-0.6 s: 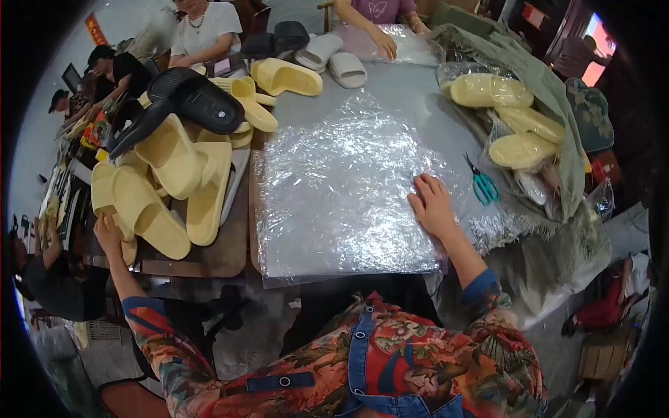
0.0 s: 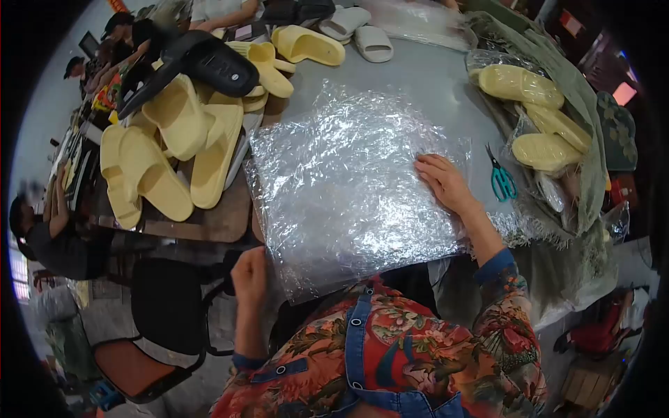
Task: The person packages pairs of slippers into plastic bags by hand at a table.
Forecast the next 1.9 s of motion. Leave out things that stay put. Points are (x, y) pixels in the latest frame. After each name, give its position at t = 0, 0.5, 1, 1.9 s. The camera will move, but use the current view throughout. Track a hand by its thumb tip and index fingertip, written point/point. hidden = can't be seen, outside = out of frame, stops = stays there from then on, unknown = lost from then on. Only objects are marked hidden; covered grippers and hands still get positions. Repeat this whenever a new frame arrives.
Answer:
stack of clear plastic bags: (353, 196) (365, 179) (380, 177) (381, 171)
left hand: (258, 253)/(262, 252) (255, 193)/(254, 198) (313, 244)/(305, 209) (338, 251)/(342, 223)
right hand: (423, 177)/(417, 165) (404, 172)/(399, 161) (410, 185)/(409, 160) (525, 77)/(522, 76)

